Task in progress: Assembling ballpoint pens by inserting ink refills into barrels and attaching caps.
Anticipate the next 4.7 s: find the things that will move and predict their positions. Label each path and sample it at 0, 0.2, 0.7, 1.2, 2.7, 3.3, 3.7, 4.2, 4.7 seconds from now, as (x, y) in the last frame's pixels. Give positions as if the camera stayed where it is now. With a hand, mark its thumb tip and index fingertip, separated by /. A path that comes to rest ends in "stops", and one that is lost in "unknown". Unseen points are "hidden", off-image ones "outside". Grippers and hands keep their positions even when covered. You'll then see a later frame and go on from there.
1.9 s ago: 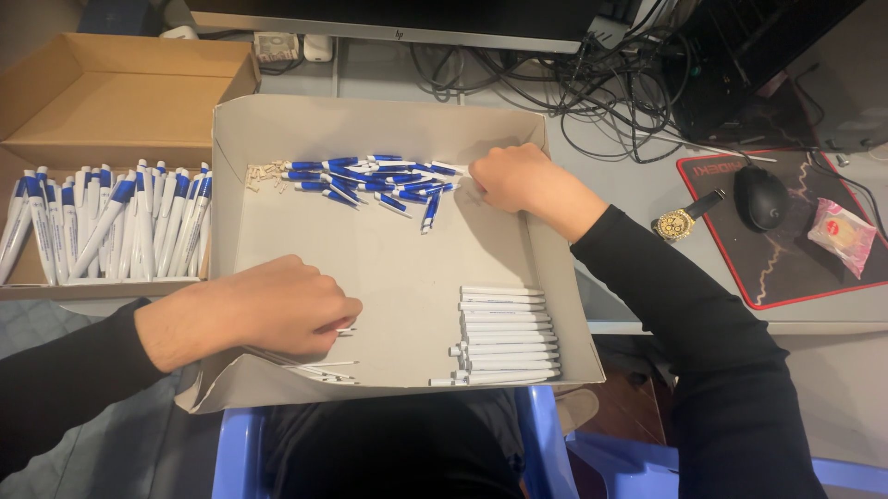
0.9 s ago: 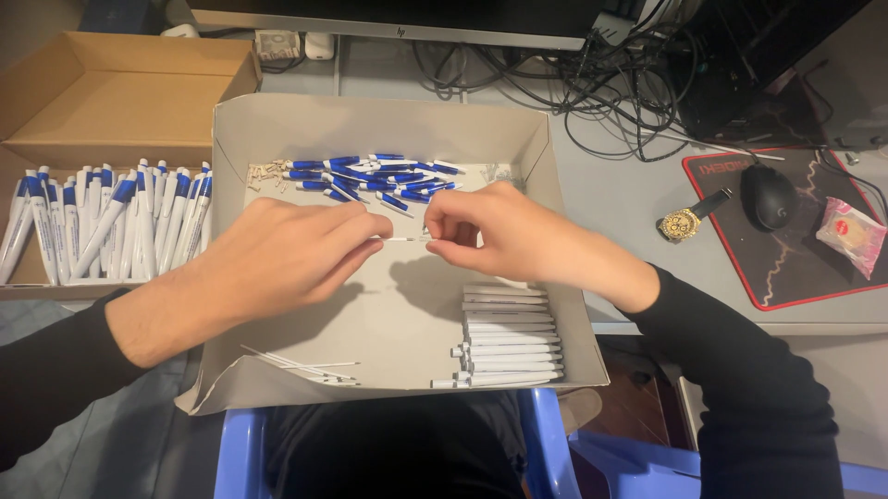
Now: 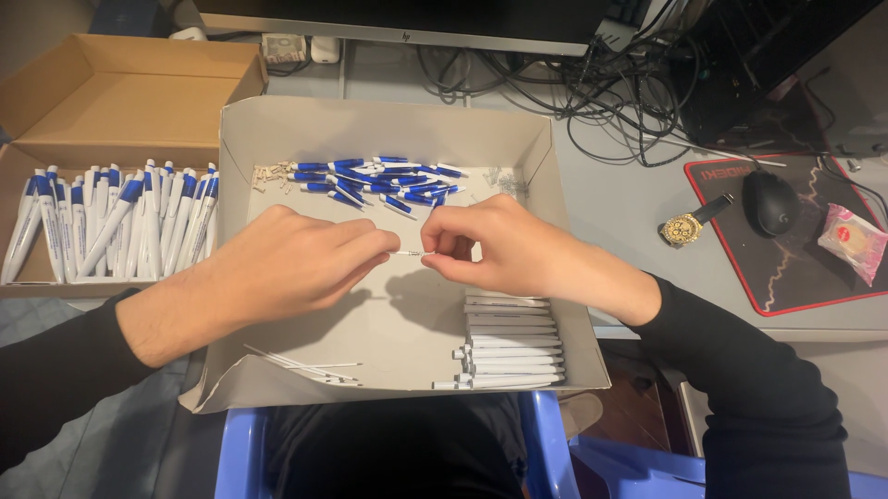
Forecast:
small metal spring: (416, 254) (414, 257) (405, 261) (399, 269) hidden hidden hidden hidden hidden
left hand: (377, 252)/(375, 253) (389, 258)/(387, 257) (368, 267)/(383, 260) (362, 275)/(379, 266) (367, 251)/(358, 263) (397, 258)/(393, 245) (418, 276)/(406, 248) (277, 172)/(279, 165) (285, 186)/(284, 176)
right hand: (435, 260)/(430, 259) (424, 263)/(417, 262) (449, 287)/(448, 275) (478, 290)/(472, 283) (411, 279)/(408, 267) (410, 284)/(412, 273) (415, 285)/(414, 274) stops

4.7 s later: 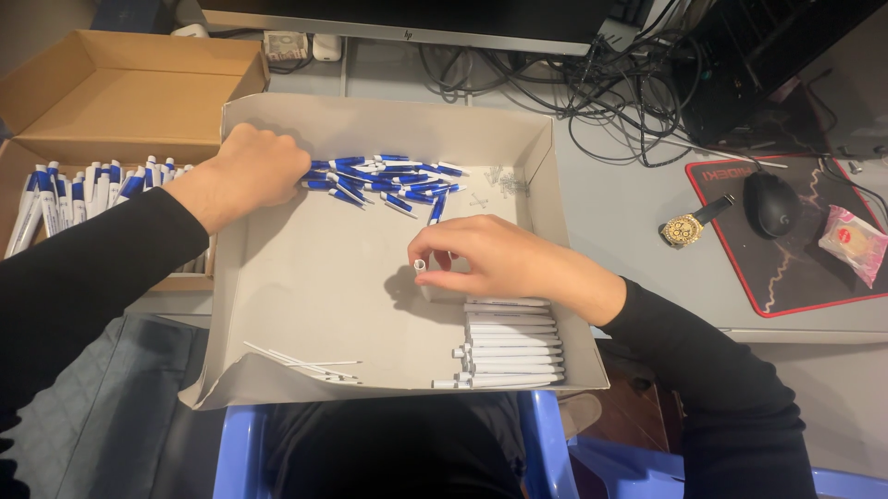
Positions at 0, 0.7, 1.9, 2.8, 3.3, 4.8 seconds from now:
white pen barrel: (423, 274) (424, 274) (431, 252) (432, 251) (433, 250) (452, 234)
left hand: (286, 184)/(286, 174) (292, 182)/(284, 187) (376, 222)/(369, 234) (388, 234)/(373, 245) (403, 239)/(381, 244) (335, 189)/(346, 183)
right hand: (420, 282)/(417, 271) (422, 279)/(421, 272) (424, 258)/(429, 250) (426, 259)/(428, 248) (424, 256)/(423, 248) (429, 234)/(416, 236)

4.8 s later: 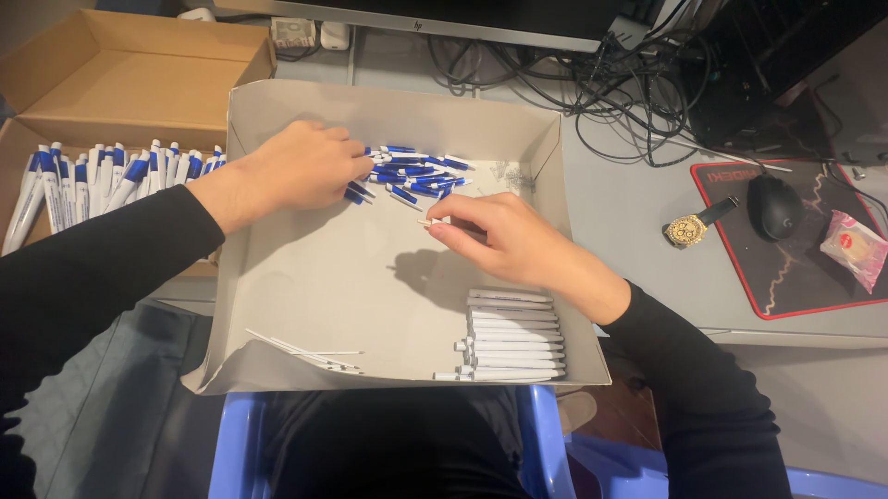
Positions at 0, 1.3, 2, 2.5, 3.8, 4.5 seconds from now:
white pen barrel: (461, 229) (458, 234) (458, 231) (452, 228) (451, 248) (425, 244)
blue pen cap with white clicker: hidden hidden (352, 173) (374, 223) (395, 251) (356, 246)
left hand: (342, 181)/(352, 174) (332, 192)/(342, 185) (350, 184)/(358, 170) (371, 231)/(386, 220) (418, 260)/(429, 254) (373, 246)/(389, 247)
right hand: (438, 227)/(425, 229) (445, 233)/(426, 227) (443, 232)/(430, 223) (432, 234)/(428, 226) (433, 257)/(429, 239) (478, 248)/(458, 238)

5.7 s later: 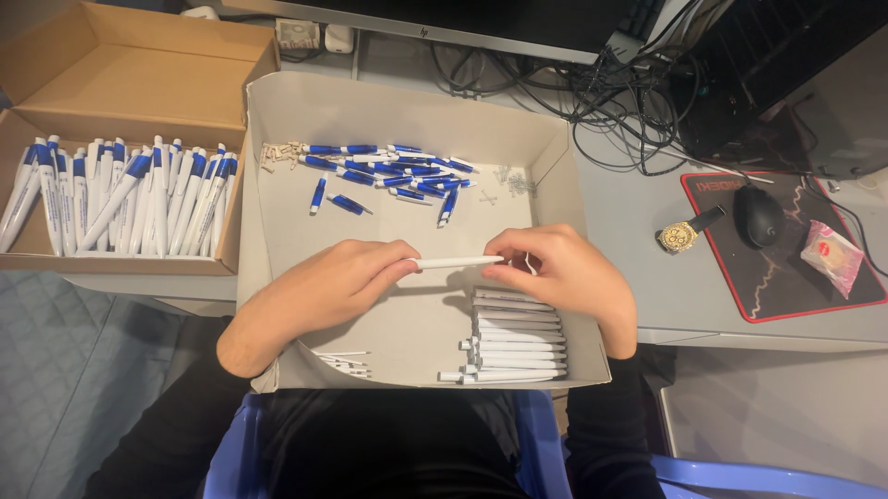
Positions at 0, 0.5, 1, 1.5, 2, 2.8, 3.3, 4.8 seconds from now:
left hand: (410, 262)/(414, 277) (413, 287)/(417, 280) (407, 281)/(416, 279) (410, 265)/(408, 286) (410, 271)/(413, 286) (409, 279)/(418, 282) (412, 267)/(406, 294) (417, 285)/(411, 294)
right hand: (493, 267)/(486, 263) (488, 266)/(482, 273) (483, 267)/(486, 287) (491, 271)/(478, 259) (487, 267)/(475, 273) (486, 259)/(491, 288) (490, 271)/(473, 261) (485, 262)/(496, 295)

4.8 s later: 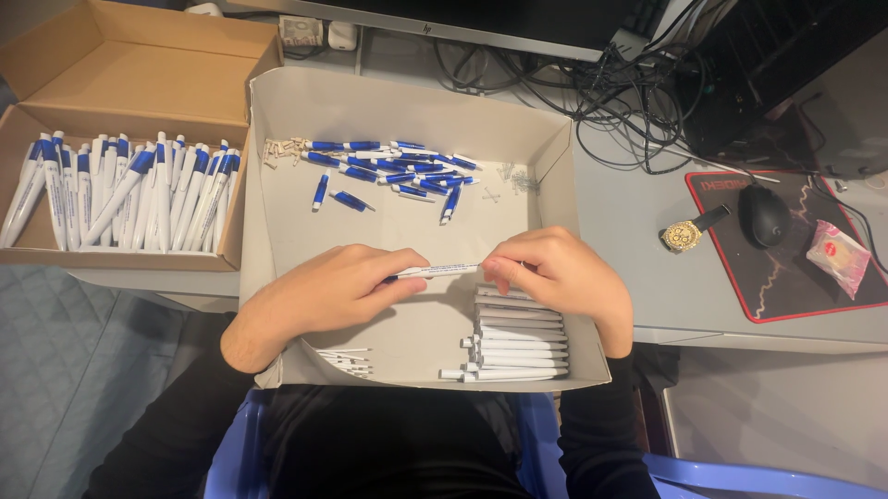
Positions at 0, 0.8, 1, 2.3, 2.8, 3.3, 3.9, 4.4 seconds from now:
right hand: (487, 260)/(498, 292) (488, 276)/(477, 267) (489, 274)/(478, 270) (488, 279)/(476, 276) (483, 278)/(475, 284) (485, 285)/(475, 279) (480, 276)/(490, 296) (482, 282)/(479, 286)

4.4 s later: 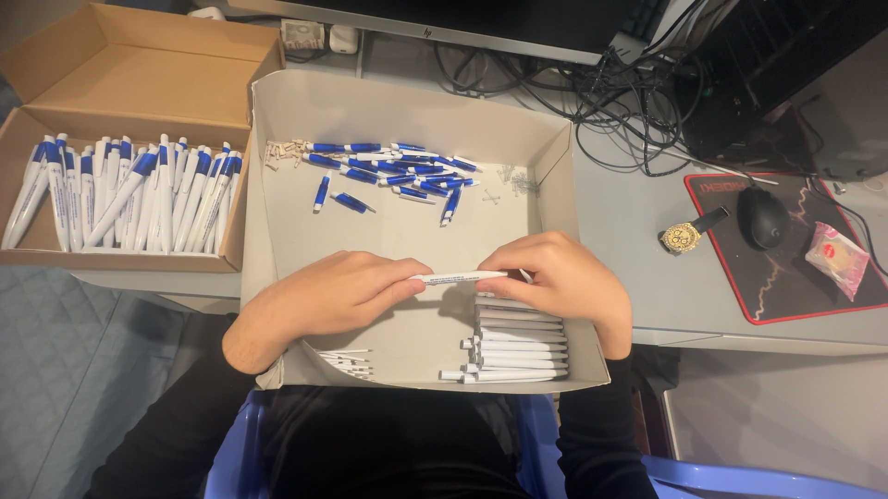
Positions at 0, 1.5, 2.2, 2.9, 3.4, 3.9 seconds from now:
white pen barrel: (455, 277) (447, 284) (442, 284) (427, 279) (226, 110) (129, 140)
blue pen cap with white clicker: hidden (389, 292) (389, 295) (359, 279) (74, 92) (50, 64)
left hand: (421, 284)/(415, 302) (425, 301)/(414, 309) (419, 304)/(413, 307) (412, 287)/(432, 271) (141, 94)/(127, 97) (121, 104)/(79, 119)
right hand: (482, 283)/(479, 287) (479, 286)/(475, 292) (482, 274)/(505, 302) (482, 268)/(509, 306) (484, 306)/(486, 302) (494, 317)/(500, 312)

